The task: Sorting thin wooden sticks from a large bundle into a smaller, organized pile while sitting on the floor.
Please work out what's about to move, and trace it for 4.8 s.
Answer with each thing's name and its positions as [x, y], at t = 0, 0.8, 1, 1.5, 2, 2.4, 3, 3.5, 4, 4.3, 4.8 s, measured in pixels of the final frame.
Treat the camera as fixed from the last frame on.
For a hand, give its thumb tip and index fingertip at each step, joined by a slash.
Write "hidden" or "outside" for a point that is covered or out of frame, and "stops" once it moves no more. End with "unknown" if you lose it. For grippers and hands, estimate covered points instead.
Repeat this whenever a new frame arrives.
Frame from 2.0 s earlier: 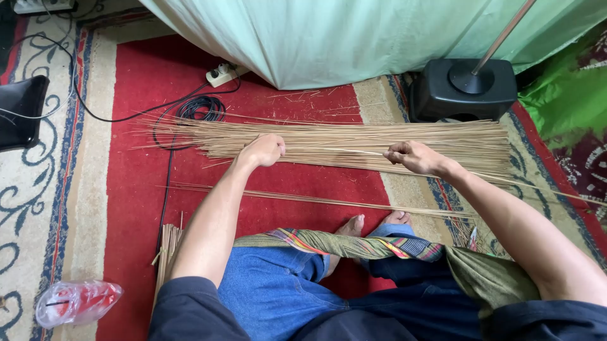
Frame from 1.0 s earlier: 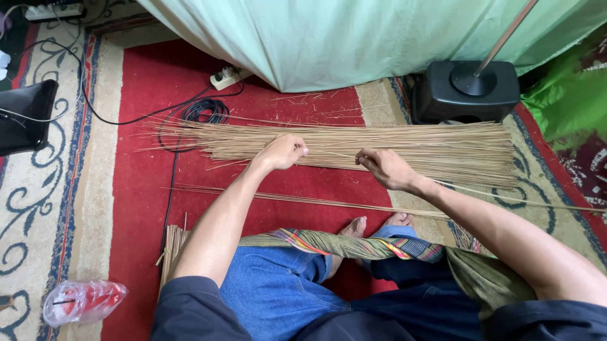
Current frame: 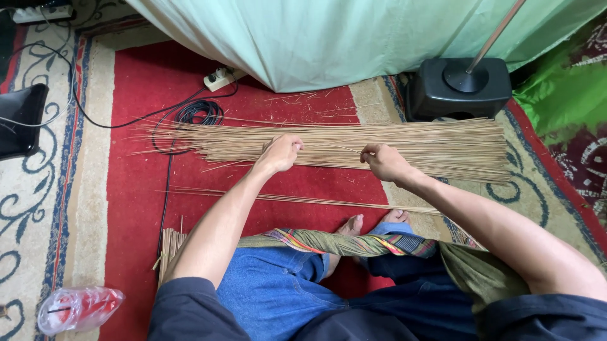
long thin wooden stick: [403, 169] [434, 162] [430, 166] [432, 161] [435, 159] [430, 151] [422, 161] [428, 161] [429, 161] [423, 163] [411, 159]
left hand: [296, 146]/[304, 152] [325, 145]/[328, 140] [321, 137]/[328, 135] [311, 140]/[318, 139] [306, 149]/[311, 153] [283, 152]/[289, 159] [283, 136]/[289, 144] [305, 148]/[304, 144] [305, 153]/[308, 160] [323, 160]/[324, 158] [308, 142]/[311, 147]
right hand: [366, 156]/[360, 160] [379, 147]/[376, 146] [371, 145]/[367, 142] [360, 147]/[357, 149] [364, 152]/[363, 158] [367, 155]/[365, 158] [365, 147]/[365, 153] [363, 154]/[362, 162] [369, 158]/[371, 163] [361, 159]/[362, 167] [371, 155]/[371, 159]

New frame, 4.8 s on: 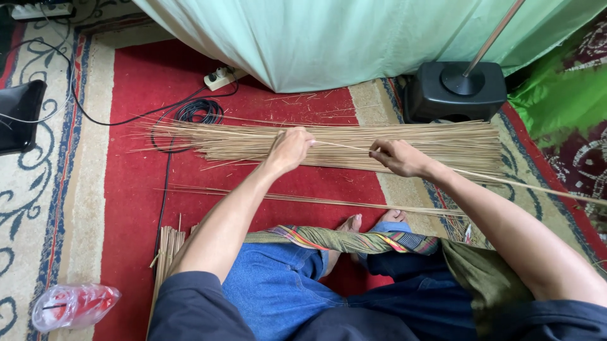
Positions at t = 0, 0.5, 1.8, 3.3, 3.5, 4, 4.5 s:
long thin wooden stick: [413, 159] [376, 158] [334, 162] [326, 155] hidden hidden hidden
left hand: [311, 142]/[314, 147] [325, 158]/[331, 163] [299, 164]/[301, 167] [299, 164]/[298, 156] [294, 148]/[295, 142] [288, 160]/[291, 155] [288, 138]/[294, 137]
right hand: [373, 155]/[374, 159] [359, 157]/[360, 163] [382, 163]/[382, 164] [381, 172]/[377, 164] [374, 158]/[373, 153] [370, 145]/[364, 141] [369, 136]/[369, 135]

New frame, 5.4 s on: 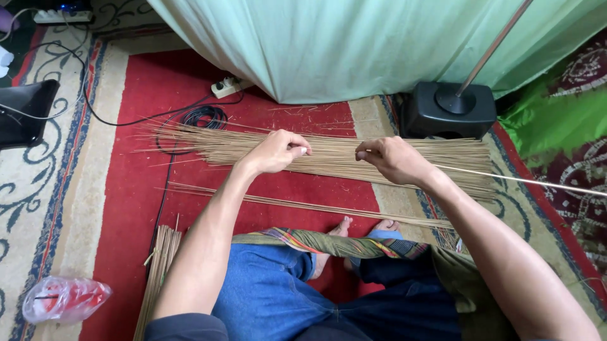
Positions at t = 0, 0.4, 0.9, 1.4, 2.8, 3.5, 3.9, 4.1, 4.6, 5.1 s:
long thin wooden stick: [398, 160] [430, 168] [434, 182] [439, 169] [442, 169] [448, 173] [468, 168] [481, 177] [489, 191] [466, 207]
left hand: [301, 152]/[309, 153] [302, 159]/[311, 159] [318, 167]/[328, 169] [296, 147]/[304, 146] [278, 148]/[283, 147] [309, 146]/[316, 141] [330, 144]/[336, 126] [327, 143]/[342, 128] [336, 139]/[351, 119] [340, 145]/[346, 124]
right hand: [361, 155]/[357, 159] [375, 160]/[371, 166] [354, 168]/[348, 171] [369, 152]/[364, 151] [376, 149]/[371, 149] [394, 149]/[387, 134] [420, 125]/[417, 107] [427, 125]/[426, 104] [436, 138]/[434, 105] [414, 142]/[417, 118]

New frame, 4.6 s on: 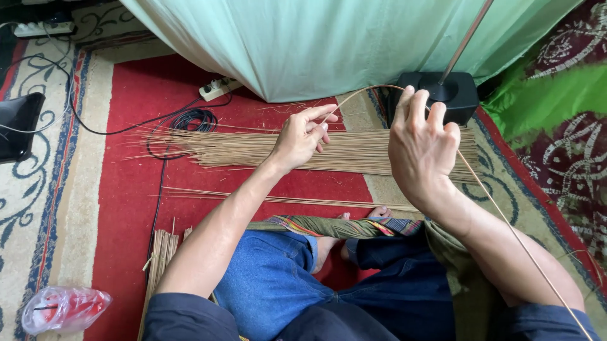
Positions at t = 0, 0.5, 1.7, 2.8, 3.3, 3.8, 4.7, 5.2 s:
long thin wooden stick: [468, 165] [448, 183] [455, 169] [445, 193] [457, 210] [478, 232] [473, 245] [478, 240]
left hand: [322, 127]/[335, 107] [326, 132]/[331, 112] [337, 136]/[355, 124] [347, 149]/[363, 146] [358, 146]/[380, 136] [374, 157]/[397, 149] [369, 166]/[376, 172] [351, 173]/[361, 178]
right hand: [415, 118]/[411, 86] [395, 124]/[396, 100] [384, 128]/[389, 122] [364, 141]/[388, 144] [381, 147]/[401, 148] [407, 168]/[414, 161] [405, 178]/[408, 174] [407, 180]/[405, 183]

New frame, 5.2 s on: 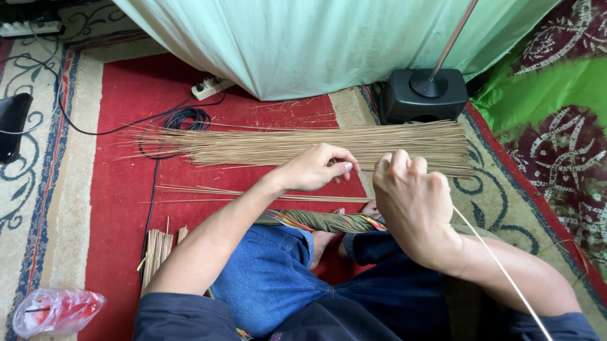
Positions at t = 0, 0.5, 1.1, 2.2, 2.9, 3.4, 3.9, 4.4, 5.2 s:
long thin wooden stick: [469, 225] [468, 222] [463, 232] [467, 247] [465, 258] [465, 273] [471, 284] [461, 288] [458, 175]
left hand: [347, 165]/[356, 170] [344, 164]/[354, 171] [336, 177]/[343, 189] [324, 208]/[334, 198] [329, 215]/[348, 192] [349, 213]/[360, 206] [357, 220]/[372, 212] [352, 226]/[364, 219] [261, 159]/[268, 156]
right hand: [401, 170]/[399, 173] [392, 166]/[386, 153] [376, 183]/[368, 168] [385, 197]/[383, 182] [388, 200]/[395, 200] [385, 219]/[386, 195] [387, 230]/[390, 203] [383, 222]/[386, 205] [370, 156]/[369, 162]

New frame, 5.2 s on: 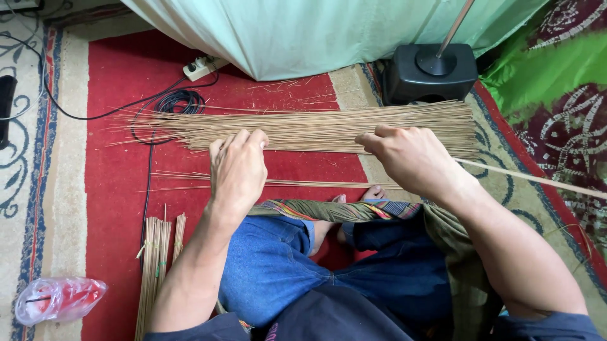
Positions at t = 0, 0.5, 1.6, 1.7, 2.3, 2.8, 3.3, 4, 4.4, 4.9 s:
long thin wooden stick: [465, 162] [460, 152] [449, 153] [447, 147] [441, 158] [443, 163] [435, 157] [432, 146] [429, 138] [423, 138]
left hand: [258, 146]/[265, 143] [279, 140]/[280, 148] [250, 154]/[258, 142] [263, 150]/[270, 136] [310, 150]/[315, 144] [304, 140]/[306, 143] [286, 123]/[282, 144] [289, 157]/[292, 162] [278, 155]/[283, 163] [274, 152]/[266, 164]
right hand: [372, 143]/[371, 148] [357, 134]/[365, 143] [369, 138]/[360, 138] [368, 139]/[359, 139] [364, 150]/[377, 169] [359, 152]/[371, 173] [357, 152]/[371, 170] [371, 150]/[363, 155] [390, 141]/[379, 138] [389, 141]/[384, 143]

